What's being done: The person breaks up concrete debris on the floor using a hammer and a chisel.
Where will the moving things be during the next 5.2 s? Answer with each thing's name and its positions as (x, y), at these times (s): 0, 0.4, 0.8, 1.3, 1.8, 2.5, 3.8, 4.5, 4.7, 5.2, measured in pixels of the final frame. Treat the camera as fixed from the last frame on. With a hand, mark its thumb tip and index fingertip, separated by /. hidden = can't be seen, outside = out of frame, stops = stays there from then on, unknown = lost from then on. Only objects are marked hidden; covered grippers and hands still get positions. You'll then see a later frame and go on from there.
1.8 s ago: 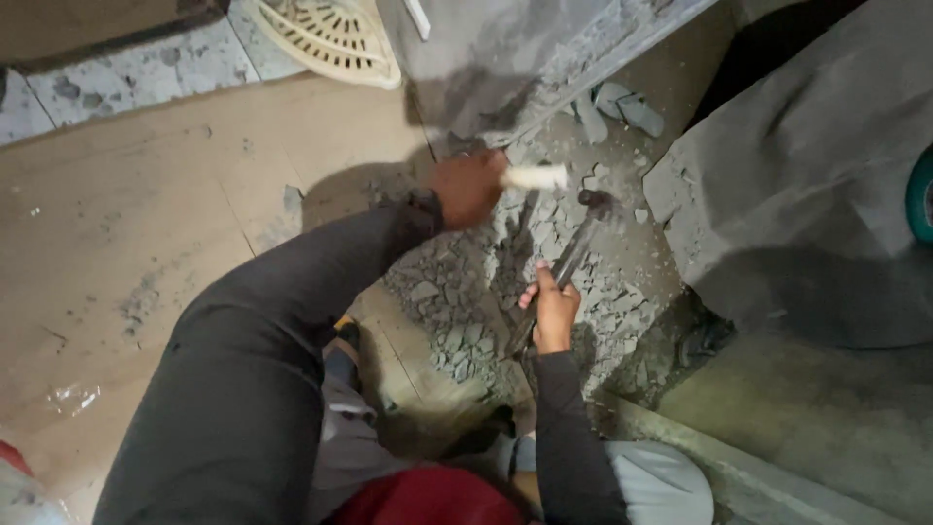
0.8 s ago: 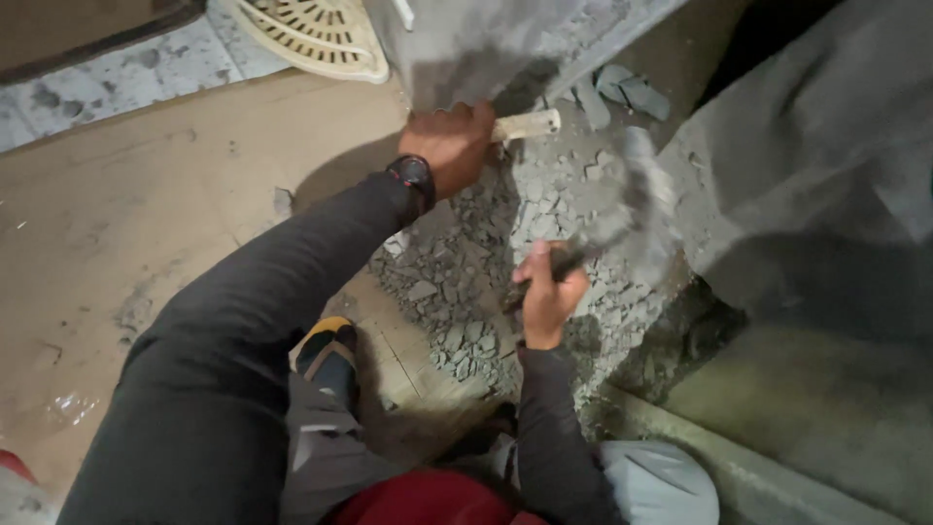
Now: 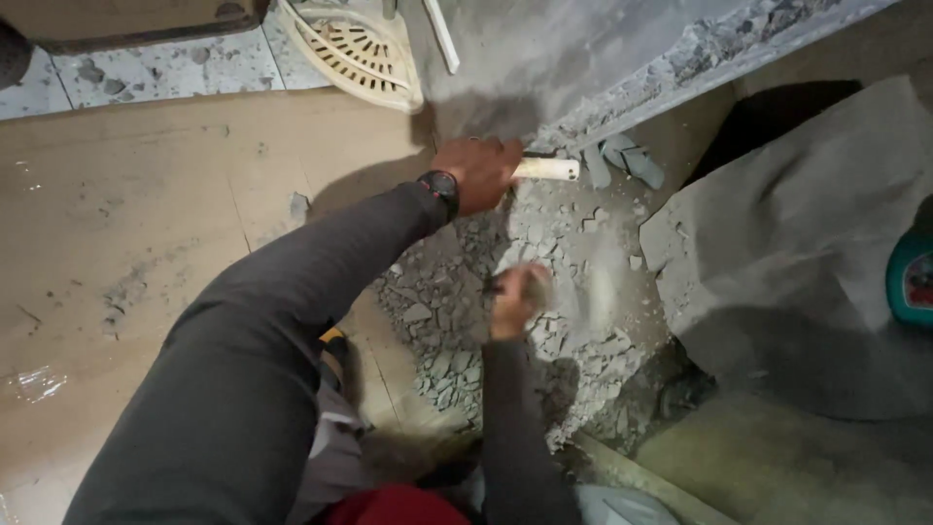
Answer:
claw hammer with dark handle: (542, 286) (538, 268) (541, 281) (545, 257) (530, 262) (592, 261) (589, 226) (557, 326) (550, 317) (558, 308)
chisel with white handle: (534, 168) (531, 159) (534, 162) (538, 157) (510, 196) (521, 154) (524, 152) (450, 212) (508, 187) (529, 174)
left hand: (518, 176)/(504, 156) (507, 168)/(498, 158) (512, 169)/(508, 147) (516, 170)/(517, 154) (493, 202)/(489, 185) (516, 175)/(500, 157) (515, 171)/(502, 157) (437, 199)/(428, 193) (481, 201)/(481, 176) (506, 186)/(507, 162)
right hand: (519, 261)/(510, 275) (514, 259)/(501, 274) (514, 262)/(501, 293) (512, 258)/(502, 272) (511, 266)/(505, 280) (572, 266)/(550, 289) (579, 249)/(599, 244) (557, 312)/(536, 334) (548, 305)/(529, 326) (548, 303)/(530, 326)

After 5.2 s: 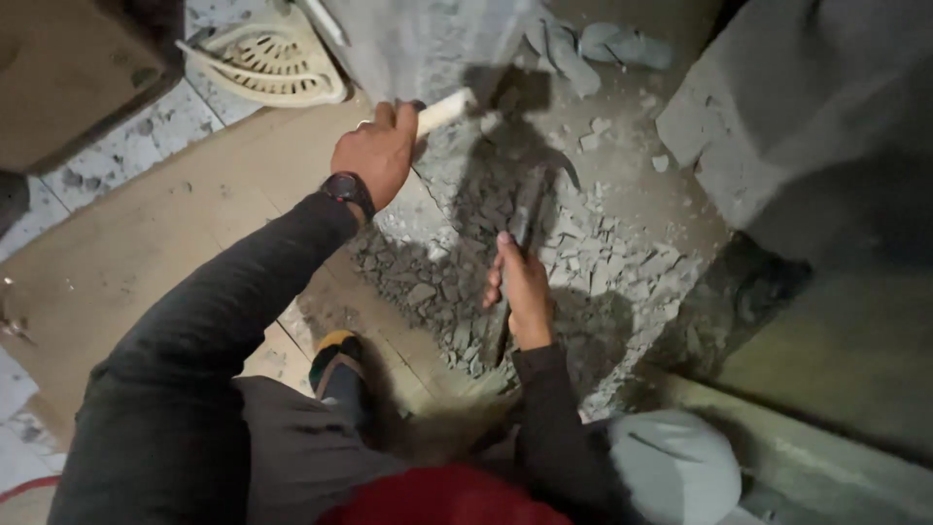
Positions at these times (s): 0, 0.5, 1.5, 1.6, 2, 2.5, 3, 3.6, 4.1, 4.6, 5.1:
claw hammer with dark handle: (520, 241) (515, 219) (505, 202) (499, 207) (518, 219) (509, 229) (547, 215) (500, 208) (494, 196) (484, 206) (490, 212)
chisel with white handle: (433, 115) (392, 187) (445, 110) (446, 109) (454, 106) (457, 113) (461, 106) (461, 111) (458, 99) (455, 109) (450, 111)
left hand: (417, 138)/(403, 113) (384, 201)/(385, 163) (413, 145)/(408, 129) (414, 143)/(409, 128) (427, 137)/(416, 123) (427, 136)/(420, 120) (424, 136)/(422, 124) (425, 136)/(422, 125) (421, 134)/(416, 124) (418, 141)/(414, 122) (415, 145)/(409, 117)
right hand: (506, 240)/(500, 271) (509, 206)/(496, 243) (475, 196)/(475, 221) (464, 196)/(461, 224) (483, 195)/(477, 217) (465, 204)/(469, 221) (509, 200)/(510, 216) (473, 204)/(468, 225) (460, 204)/(461, 220) (452, 205)/(457, 223) (464, 206)/(465, 224)

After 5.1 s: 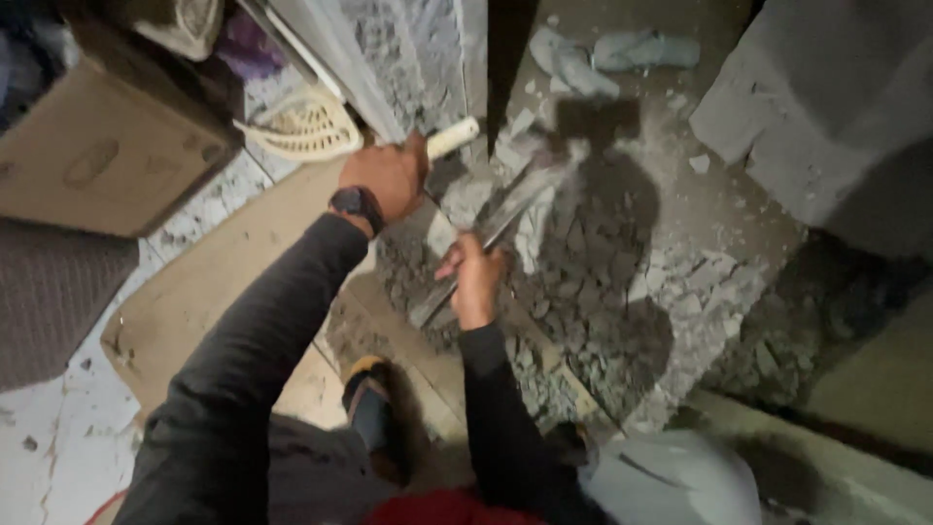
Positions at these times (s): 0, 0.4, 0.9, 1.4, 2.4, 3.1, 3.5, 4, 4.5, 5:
claw hammer with dark handle: (493, 232) (461, 235) (477, 232) (529, 228) (503, 224) (523, 230) (506, 215) (524, 218) (539, 272) (522, 245)
chisel with white handle: (443, 141) (444, 137) (442, 145) (443, 160) (454, 150) (473, 146) (474, 138) (464, 144) (473, 169) (471, 147)
left hand: (414, 178)/(407, 154) (417, 190)/(407, 156) (415, 179)/(406, 165) (427, 192)/(417, 173) (451, 174)/(438, 162) (463, 164)/(453, 160) (464, 161)/(458, 165) (462, 175)/(449, 172) (446, 176)/(462, 164) (459, 175)/(448, 158)
right hand: (465, 229)/(469, 246) (432, 239)/(435, 257) (450, 229)/(452, 244) (495, 234)/(506, 239) (488, 242)/(492, 262) (493, 234)/(496, 262) (491, 242)/(494, 273) (510, 246)/(509, 265) (523, 288)/(529, 296) (497, 262)/(505, 277)

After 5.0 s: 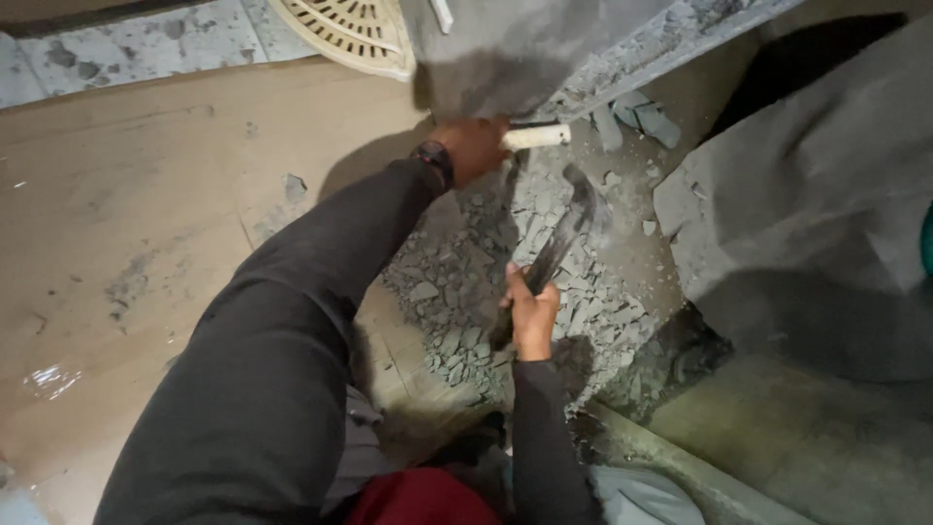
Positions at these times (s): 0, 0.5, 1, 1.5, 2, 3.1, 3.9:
claw hammer with dark handle: (545, 262) (545, 226) (545, 228) (526, 228) (531, 228) (540, 241) (556, 258)
chisel with white handle: (525, 139) (512, 141) (511, 141) (501, 136) (511, 134) (517, 135) (524, 124)
left hand: (499, 158)/(496, 134) (490, 149)/(485, 130) (486, 148)/(481, 120) (480, 151)/(472, 132) (479, 152)/(474, 133) (495, 150)/(480, 128) (508, 141)/(480, 122)
right hand: (514, 266)/(514, 281) (529, 239)/(532, 257) (526, 246)/(532, 266) (515, 248)/(518, 266) (516, 249)/(518, 255) (516, 233)/(500, 258) (535, 244)/(525, 256)

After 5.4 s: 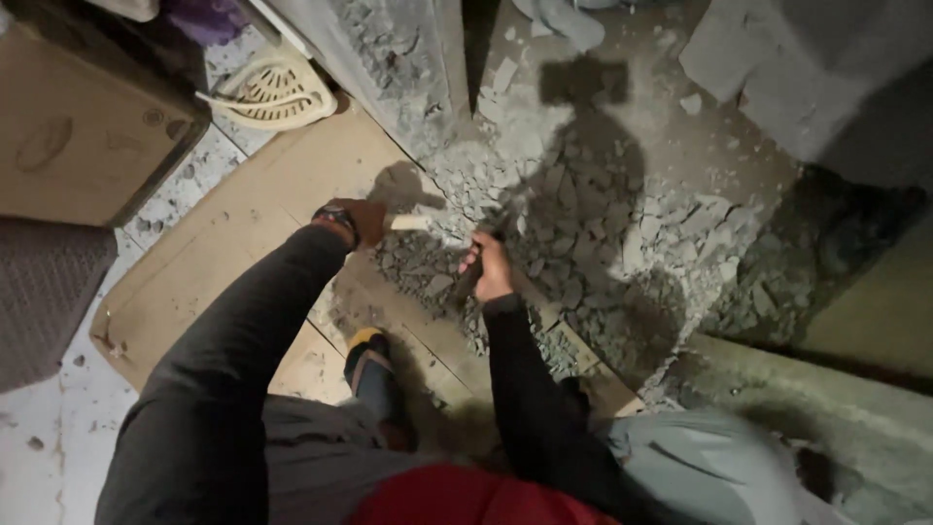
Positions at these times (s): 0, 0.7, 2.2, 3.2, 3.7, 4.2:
claw hammer with dark handle: (485, 248) (477, 259) (487, 231) (510, 231) (525, 226) (553, 210)
chisel with white handle: (404, 222) (420, 135) (444, 131) (444, 130) (449, 129) (441, 122)
left hand: (381, 229)/(375, 224) (400, 161)/(384, 150) (421, 154)/(406, 147) (409, 154)/(407, 150) (414, 150)/(411, 146) (407, 148)/(403, 145)
right hand: (474, 235)/(479, 247) (470, 236)/(468, 254) (456, 221)/(459, 243) (483, 210)/(489, 226) (497, 217)/(495, 230) (525, 201)/(517, 220)

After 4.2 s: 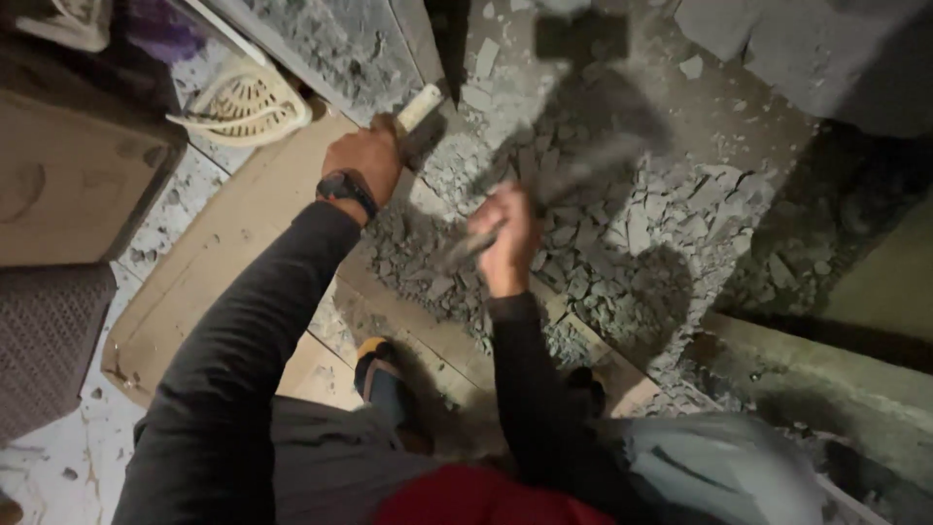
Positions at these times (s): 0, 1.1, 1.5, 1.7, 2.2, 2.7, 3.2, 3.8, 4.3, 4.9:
claw hammer with dark handle: (536, 195) (646, 205) (527, 210) (621, 231) (646, 216) (480, 264) (505, 260) (507, 227) (478, 180) (476, 188)
chisel with white handle: (414, 112) (411, 108) (412, 116) (419, 115) (421, 112) (369, 252) (409, 159) (399, 145) stops
left hand: (381, 143)/(377, 139) (382, 124)/(380, 135) (386, 134)/(383, 133) (390, 131)/(386, 134) (393, 132)/(383, 130) (349, 242)/(346, 242) (395, 185)/(376, 166) (378, 166)/(365, 140) (374, 165)/(368, 149) (375, 173)/(368, 160)
right hand: (507, 189)/(501, 209) (591, 170)/(568, 198) (516, 183)/(526, 210) (559, 184)/(551, 212) (580, 185)/(572, 208) (469, 243)/(479, 249) (489, 249)/(493, 262) (476, 247)/(487, 263) (477, 216)/(491, 218) (477, 218)/(483, 209)

